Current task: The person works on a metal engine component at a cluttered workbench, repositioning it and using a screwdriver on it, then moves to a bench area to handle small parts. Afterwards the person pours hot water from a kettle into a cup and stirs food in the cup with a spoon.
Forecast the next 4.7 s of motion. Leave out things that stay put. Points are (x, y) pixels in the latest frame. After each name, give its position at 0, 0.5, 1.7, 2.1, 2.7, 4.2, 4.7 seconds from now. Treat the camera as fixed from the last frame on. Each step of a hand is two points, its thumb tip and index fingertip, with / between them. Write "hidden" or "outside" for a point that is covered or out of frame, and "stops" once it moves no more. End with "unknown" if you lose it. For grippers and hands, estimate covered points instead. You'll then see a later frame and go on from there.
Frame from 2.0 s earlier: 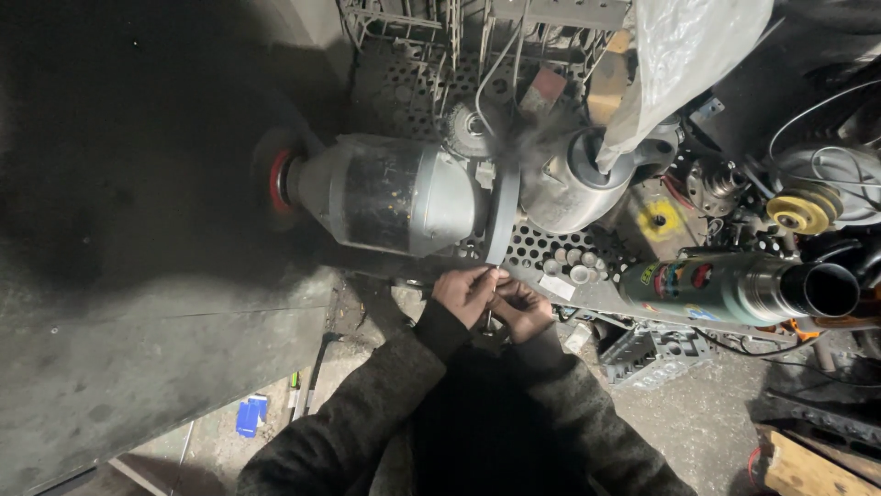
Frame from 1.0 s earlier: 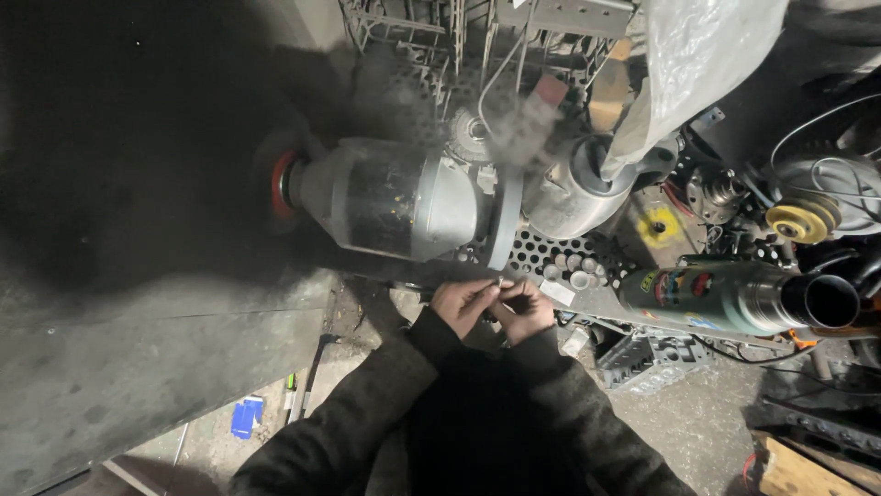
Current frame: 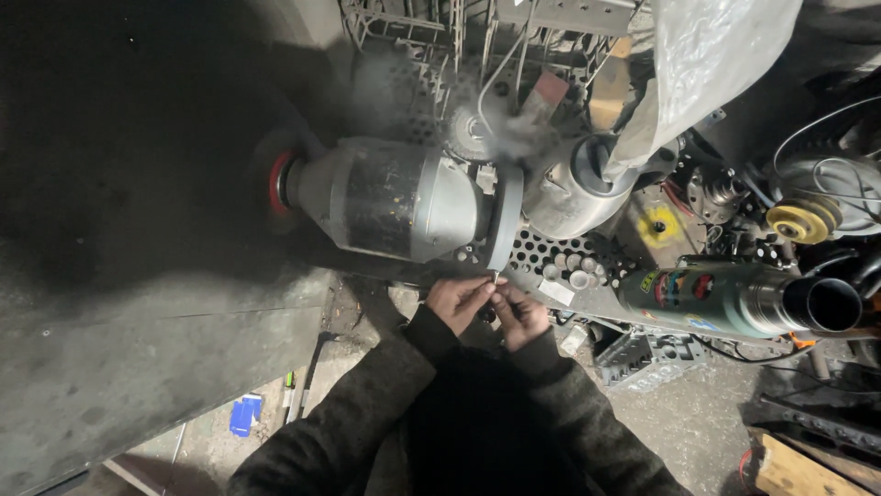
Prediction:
small metal engine valve: (493, 289) (471, 325) hidden hidden hidden hidden hidden
green thermos with stickers: (710, 296) (710, 296) (710, 296) (729, 301) (688, 303) hidden (678, 298)
black thermos stopper: (825, 304) (825, 304) (825, 304) (799, 300) (767, 301) (521, 418) (534, 423)
steel electric kettle: (581, 189) (581, 189) (581, 189) (581, 189) (579, 187) outside (852, 445)
left hand: (491, 288)/(501, 280) (402, 257)/(398, 257) (657, 321)/(680, 295) (813, 333)/(814, 257) (782, 328)/(759, 267) (535, 455)/(534, 397) (543, 459)/(551, 417)
right hand: (493, 297)/(489, 290) (468, 330)/(475, 324) (816, 337)/outside (809, 318)/(840, 269) (610, 176)/(617, 148) outside outside

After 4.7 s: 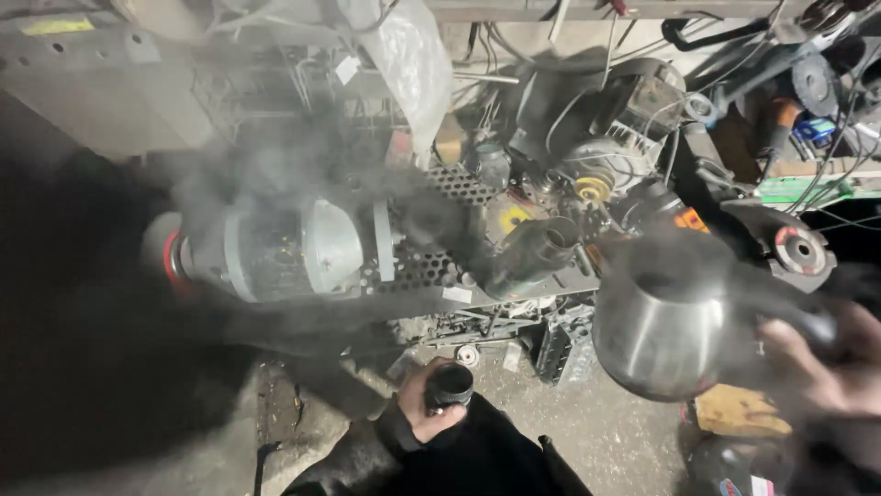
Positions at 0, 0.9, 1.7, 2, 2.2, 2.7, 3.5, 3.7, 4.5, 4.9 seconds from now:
black thermos stopper: (449, 386) (448, 362) (458, 352) (461, 367) (461, 371) (459, 351) (466, 334) stops
steel electric kettle: (668, 314) (688, 278) (702, 264) (742, 250) (765, 252) (773, 251) (794, 252) (771, 259) (788, 265) (768, 265)
left hand: (462, 410)/(460, 374) (465, 384)/(457, 344) (475, 373)/(471, 342) (473, 381)/(470, 358) (468, 390)/(460, 351) (469, 367)/(471, 335) (471, 351)/(459, 315) stops
right hand: (777, 330)/(777, 328) (721, 263)/(734, 216) (749, 241)/(725, 218) (720, 228)/(739, 198) (696, 230)/(735, 199) (699, 224)/(719, 178) (716, 221)/(719, 177) (721, 210)/(758, 193) (729, 232)/(744, 180) (741, 222)/(715, 207)

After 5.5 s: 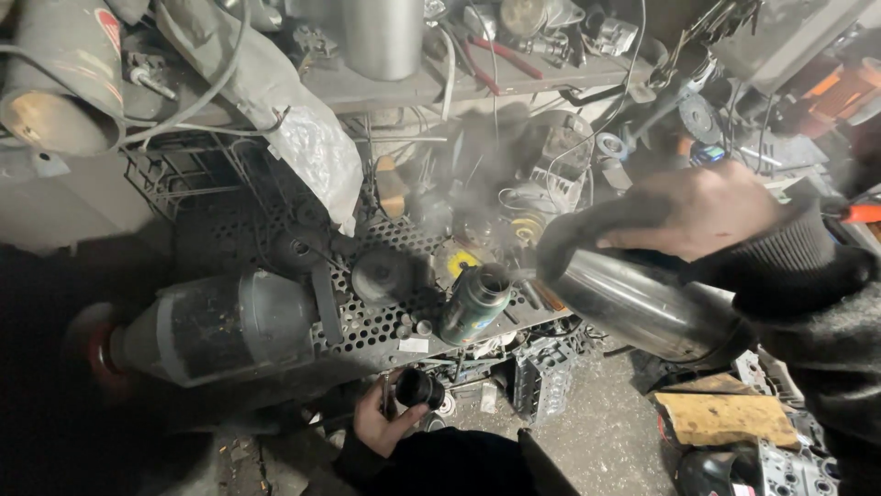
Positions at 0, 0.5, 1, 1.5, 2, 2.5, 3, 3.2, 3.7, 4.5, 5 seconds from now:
small metal engine valve: (385, 397) (385, 397) (387, 399) (387, 395) hidden hidden hidden hidden (400, 370) (404, 387) (408, 389)
black thermos stopper: (418, 390) (416, 391) (417, 390) (417, 387) (413, 385) (416, 386) (423, 380) (426, 381) (421, 367) (427, 386) (430, 391)
steel electric kettle: (637, 289) (636, 287) (640, 286) (636, 284) (619, 288) (623, 285) (626, 284) (628, 281) (635, 274) (645, 284) (643, 278)
left hand: (422, 409)/(408, 373) (421, 407)/(407, 369) (425, 412)/(408, 369) (426, 409)/(409, 366) (420, 405)/(405, 365) (427, 405)/(415, 368) (432, 401)/(424, 367) (434, 401)/(425, 361) (431, 386)/(420, 357) (434, 408)/(426, 366) (434, 417)/(424, 382)
right hand: (627, 238)/(613, 214) (611, 242)/(621, 203) (625, 237)/(639, 215) (600, 239)/(599, 217) (577, 237)/(596, 211) (579, 240)/(595, 194) (579, 237)/(600, 203) (582, 233)/(600, 204) (579, 227)/(601, 198) stops

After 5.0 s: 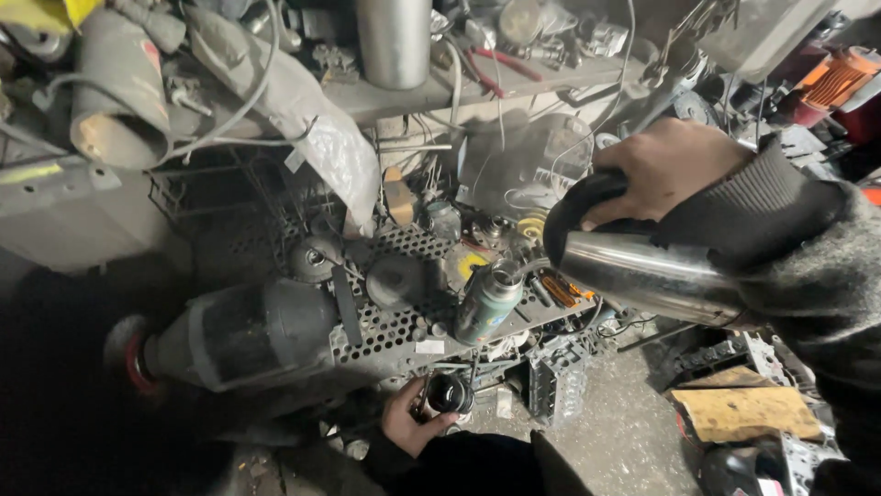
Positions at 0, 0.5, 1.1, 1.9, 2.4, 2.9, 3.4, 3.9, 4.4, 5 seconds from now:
small metal engine valve: (425, 393) (417, 415) (405, 438) hidden hidden hidden hidden hidden hidden hidden
green thermos with stickers: (487, 304) (487, 304) (487, 304) (487, 304) (487, 304) (487, 304) (492, 295) (640, 429) outside outside
black thermos stopper: (447, 394) (439, 415) (430, 438) (381, 437) (367, 467) (355, 451) (384, 401) (681, 400) outside outside
steel electric kettle: (644, 265) (630, 270) (636, 288) (532, 376) (407, 229) (391, 239) (391, 239) (391, 239) hidden hidden
left hand: (452, 419)/(441, 386) (446, 436)/(431, 399) (435, 459)/(423, 420) (396, 457)/(372, 424) (377, 482)/(352, 448) (367, 473)/(337, 436) (397, 422)/(379, 383) (697, 435)/(681, 369) outside outside
right hand: (579, 225)/(604, 195) (566, 230)/(590, 202) (580, 229)/(602, 197) (586, 359)/(591, 362) (406, 240)/(439, 221) (413, 309)/(426, 281) (462, 309)/(517, 286) (594, 445)/(641, 398) outside outside

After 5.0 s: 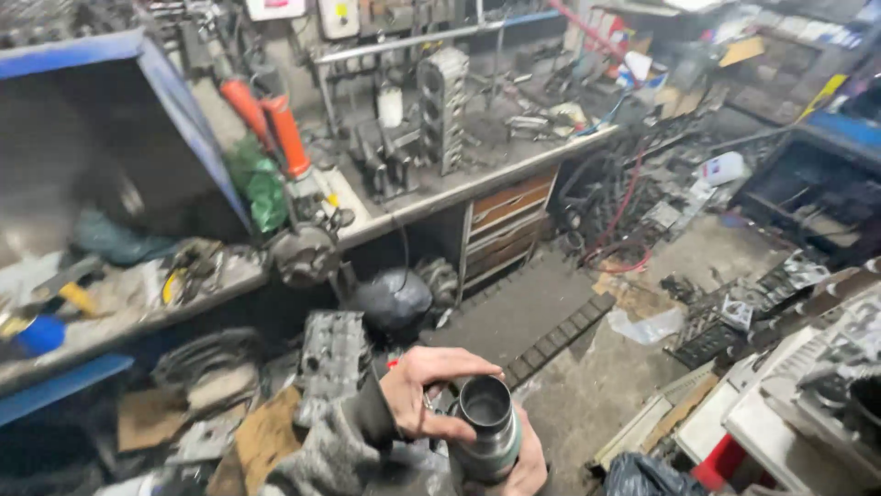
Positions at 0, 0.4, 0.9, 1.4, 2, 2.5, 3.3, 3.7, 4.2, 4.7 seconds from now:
green thermos with stickers: (487, 441) (551, 243) (591, 93) (575, 10) (554, 33) (562, 36) (563, 20) (560, 26) (560, 22) (564, 20)
black thermos stopper: (485, 402) (554, 230) (587, 131) (594, 15) (562, 34) stops
left hand: (475, 433)/(498, 374) (542, 250)/(565, 210) (570, 150)/(550, 150) (567, 89)/(552, 85) (555, 94)/(544, 102) (558, 91)/(546, 103) (560, 71)/(547, 86) (554, 86)/(541, 92) (567, 77)/(553, 89) (557, 85)/(544, 91)
right hand: (470, 457)/(472, 388) (544, 299)/(537, 247) (589, 149)/(572, 122) (606, 28)/(580, 12) (572, 37)/(551, 33) (581, 45)/(542, 42) (563, 44)/(557, 35) (555, 43)/(558, 33) (549, 39)/(550, 34) (559, 40)/(555, 30)

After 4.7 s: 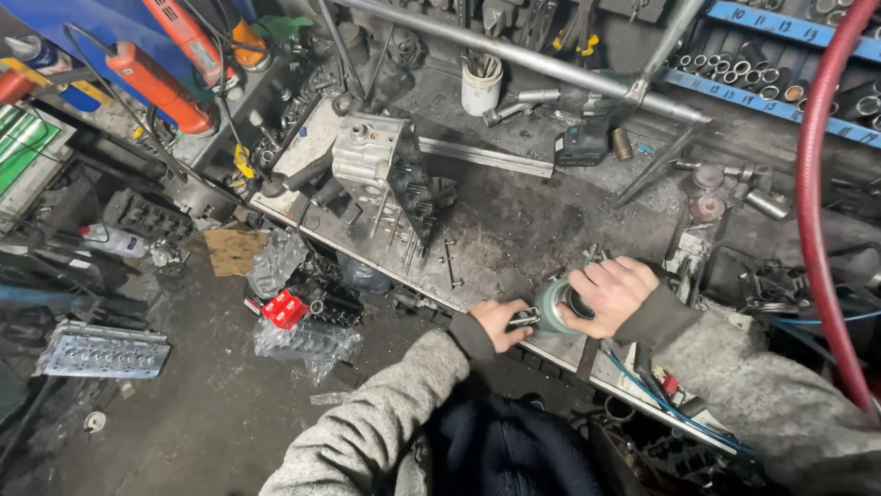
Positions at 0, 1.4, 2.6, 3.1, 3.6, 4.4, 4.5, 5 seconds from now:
small metal engine valve: hidden hidden hidden hidden outside (2, 88) (27, 82) hidden
green thermos with stickers: (555, 306) (548, 302) (28, 407) outside outside (38, 50) (32, 47) (41, 48)
black thermos stopper: (581, 300) (571, 293) (35, 381) outside outside (36, 15) (30, 11) (41, 23)
left hand: (533, 335)/(529, 315) (546, 327)/(521, 323) (33, 431)/(26, 436) outside outside (5, 98)/(14, 90) (37, 100)/(35, 78) (73, 97)/(71, 70)
right hand: (560, 307)/(584, 286) (554, 304)/(582, 273) (39, 408)/(15, 371) outside outside (31, 24)/(42, 14) (26, 23)/(37, 12) (41, 32)/(47, 19)

